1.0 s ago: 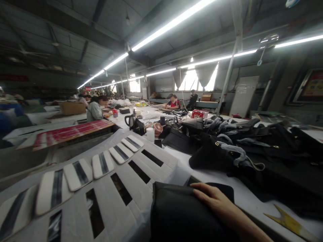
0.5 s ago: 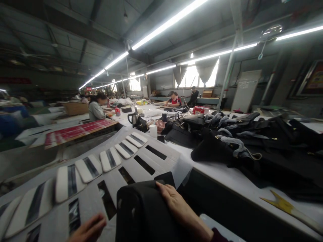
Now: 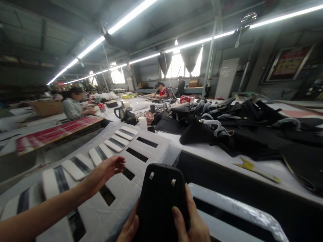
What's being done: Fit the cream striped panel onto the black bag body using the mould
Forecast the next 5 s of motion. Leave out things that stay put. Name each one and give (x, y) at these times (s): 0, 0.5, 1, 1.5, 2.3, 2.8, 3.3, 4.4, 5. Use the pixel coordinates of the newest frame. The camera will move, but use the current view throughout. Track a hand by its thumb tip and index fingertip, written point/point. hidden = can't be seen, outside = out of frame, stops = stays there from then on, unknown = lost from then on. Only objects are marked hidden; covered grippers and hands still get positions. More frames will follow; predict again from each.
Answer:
black bag with two small metal tabs: (161, 205) (164, 206) (169, 204) (169, 202) (172, 207) (172, 200) (171, 200) (160, 207) (167, 210)
left hand: (119, 158)/(124, 161) (151, 192)/(149, 186) (155, 183)/(158, 185) (134, 174)/(140, 174) (159, 178)/(156, 179) (156, 171)/(158, 171) (144, 155)/(151, 155) (152, 173)/(163, 175) (165, 179)/(170, 176)

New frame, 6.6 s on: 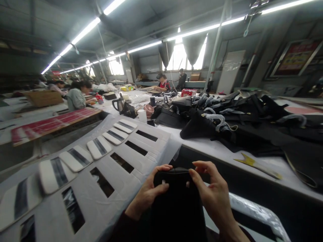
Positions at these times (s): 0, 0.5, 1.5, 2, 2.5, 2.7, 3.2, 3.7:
left hand: (170, 185)/(170, 170) (171, 184)/(171, 170) (172, 183)/(172, 170) (165, 171)/(177, 170) (166, 162)/(177, 170) (158, 157)/(160, 162) (139, 179)/(138, 180) (162, 165)/(171, 166)
right hand: (189, 172)/(190, 168) (182, 171)/(180, 170) (182, 175)/(178, 170) (185, 179)/(188, 167) (194, 192)/(193, 183) (196, 190)/(191, 188) (194, 189)/(191, 184) (192, 185)/(190, 183)

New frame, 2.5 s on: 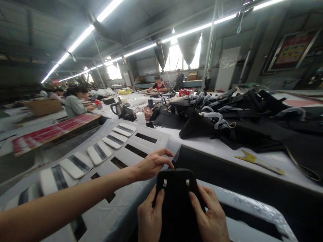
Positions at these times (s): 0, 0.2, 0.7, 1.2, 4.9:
left hand: (163, 164)/(175, 172) (155, 160)/(157, 164) (137, 183)/(136, 184) (159, 167)/(168, 168) unknown
right hand: (193, 194)/(192, 183) (194, 191)/(190, 189) (193, 190)/(190, 185) (190, 186)/(189, 184) unknown

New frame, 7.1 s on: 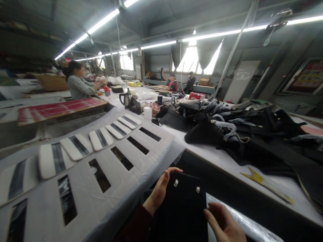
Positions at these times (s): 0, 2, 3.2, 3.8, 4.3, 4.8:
black bag with two small metal tabs: (183, 210) (182, 227) (173, 220) (182, 213) (182, 208) (176, 215)
left hand: (167, 169)/(181, 171) (179, 183)/(180, 175) (180, 184)/(182, 175) (172, 180)/(178, 175) (171, 177)/(174, 171) (166, 184)/(164, 179)

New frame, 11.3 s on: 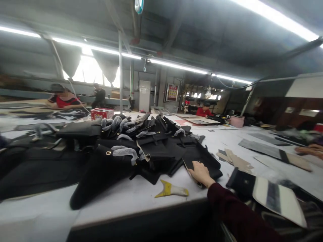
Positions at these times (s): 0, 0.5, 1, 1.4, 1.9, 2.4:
black bag body with pale edge: (201, 161) (200, 161) (210, 164) (226, 171) outside hidden
right hand: (189, 170)/(191, 166) (193, 176)/(195, 172) unknown

